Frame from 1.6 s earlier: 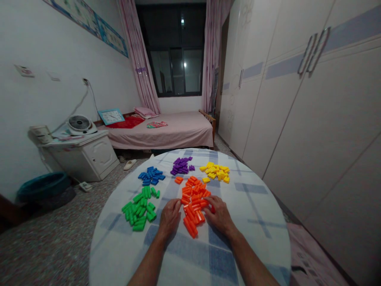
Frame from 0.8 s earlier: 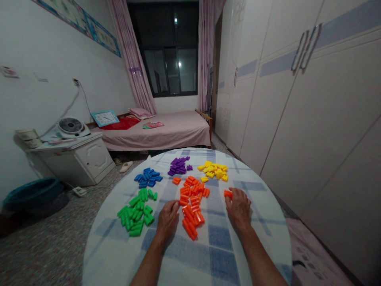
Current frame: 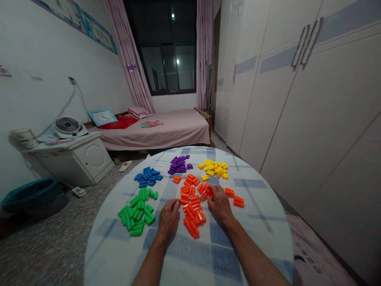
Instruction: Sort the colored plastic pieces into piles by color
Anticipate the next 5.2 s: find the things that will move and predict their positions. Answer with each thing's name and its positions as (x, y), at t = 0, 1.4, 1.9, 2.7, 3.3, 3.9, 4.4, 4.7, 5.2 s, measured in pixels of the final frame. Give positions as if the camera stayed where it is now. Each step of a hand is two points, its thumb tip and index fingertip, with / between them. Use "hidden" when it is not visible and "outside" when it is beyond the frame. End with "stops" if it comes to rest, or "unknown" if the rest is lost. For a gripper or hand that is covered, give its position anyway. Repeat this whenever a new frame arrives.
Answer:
bunch of long orange plastic pieces: (205, 191) (226, 190) (234, 190) stops
orange ridged plastic piece: hidden (201, 190) (201, 190) (221, 188) (216, 194) (216, 194) (224, 188) (225, 188) hidden
orange ridged plastic piece: (200, 216) (200, 216) (200, 216) (200, 216) (199, 211) (196, 205) (212, 201) (221, 199) hidden
bunch of long orange plastic pieces: hidden hidden hidden hidden hidden hidden (194, 203) (193, 203) (204, 197)
right hand: (211, 197)/(208, 187) (226, 192)/(221, 188) (210, 193)/(203, 181) (223, 188)/(223, 183) (196, 212)/(193, 200) (197, 210)/(192, 202) (207, 200)/(202, 196) (199, 208)/(196, 203) (209, 199)/(208, 195)

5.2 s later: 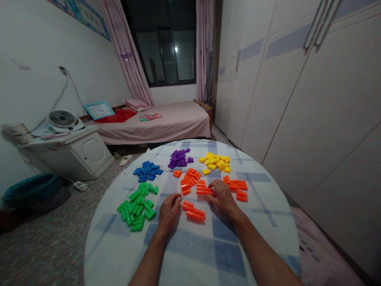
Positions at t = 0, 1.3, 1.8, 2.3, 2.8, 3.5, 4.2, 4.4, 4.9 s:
bunch of long orange plastic pieces: (205, 191) (217, 185) (216, 183) (217, 183) stops
short orange plastic piece: (177, 173) (177, 173) (177, 173) (177, 173) (177, 173) (177, 173) (176, 175) (176, 188) hidden
left hand: (180, 198)/(182, 196) (180, 198)/(182, 196) (180, 198)/(182, 196) (179, 198)/(182, 196) (180, 197)/(183, 196) (180, 197)/(183, 195) (176, 195)/(180, 194) (172, 193)/(176, 191) (175, 194)/(176, 190)
right hand: (210, 193)/(209, 189) (225, 187)/(222, 183) (216, 191)/(212, 183) (216, 183)/(212, 180) (204, 175)/(200, 169) (197, 173)/(195, 171) (174, 180)/(172, 176) (175, 186)/(173, 185) (196, 194)/(194, 184)

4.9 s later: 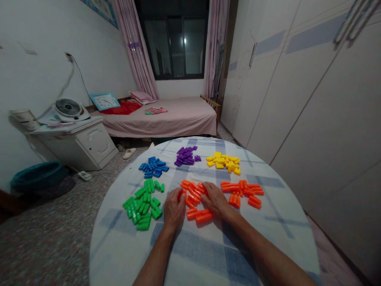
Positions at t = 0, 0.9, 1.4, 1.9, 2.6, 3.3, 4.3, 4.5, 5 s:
pair of long orange plastic pieces: (204, 216) (204, 218) (204, 218) (202, 209) (228, 194) (233, 195) hidden hidden hidden
orange ridged plastic piece: hidden hidden hidden (192, 199) (192, 199) (197, 203) stops
left hand: (182, 194)/(184, 189) (183, 195)/(185, 192) (183, 195)/(185, 193) (182, 196)/(185, 192) (183, 196)/(185, 192) (189, 199)/(191, 197) stops
right hand: (204, 195)/(202, 185) (211, 202)/(207, 193) (213, 206)/(210, 201) (207, 214)/(204, 209) (227, 192)/(224, 182) (205, 201)/(201, 193) (204, 208)/(200, 201) (206, 207)/(199, 195) (204, 200)/(202, 185)

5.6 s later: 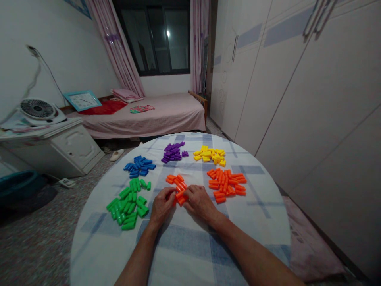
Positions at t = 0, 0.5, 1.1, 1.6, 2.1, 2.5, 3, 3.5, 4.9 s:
orange ridged plastic piece: (182, 199) (181, 200) (183, 201) (207, 183) (209, 183) (208, 187) stops
bunch of short orange plastic pieces: hidden hidden hidden (181, 187) (181, 187) (181, 187) (179, 188) (179, 189) (181, 197)
right hand: (185, 204)/(184, 198) (182, 208)/(178, 194) (185, 206)/(180, 196) (205, 186)/(204, 177) (209, 184)/(207, 176) (188, 201)/(182, 187) (187, 202)/(180, 191) (188, 200)/(184, 196) (186, 202)/(182, 197)

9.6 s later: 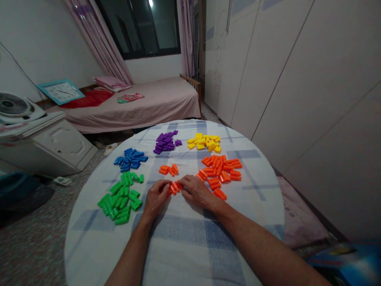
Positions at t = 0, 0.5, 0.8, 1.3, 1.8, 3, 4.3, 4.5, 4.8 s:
right hand: (183, 190)/(177, 186) (183, 191)/(177, 186) (183, 191)/(177, 186) (183, 191)/(178, 186) (183, 191)/(178, 186) (194, 177)/(188, 168) (202, 171)/(201, 169) (201, 173)/(200, 172) (201, 174)/(200, 173)

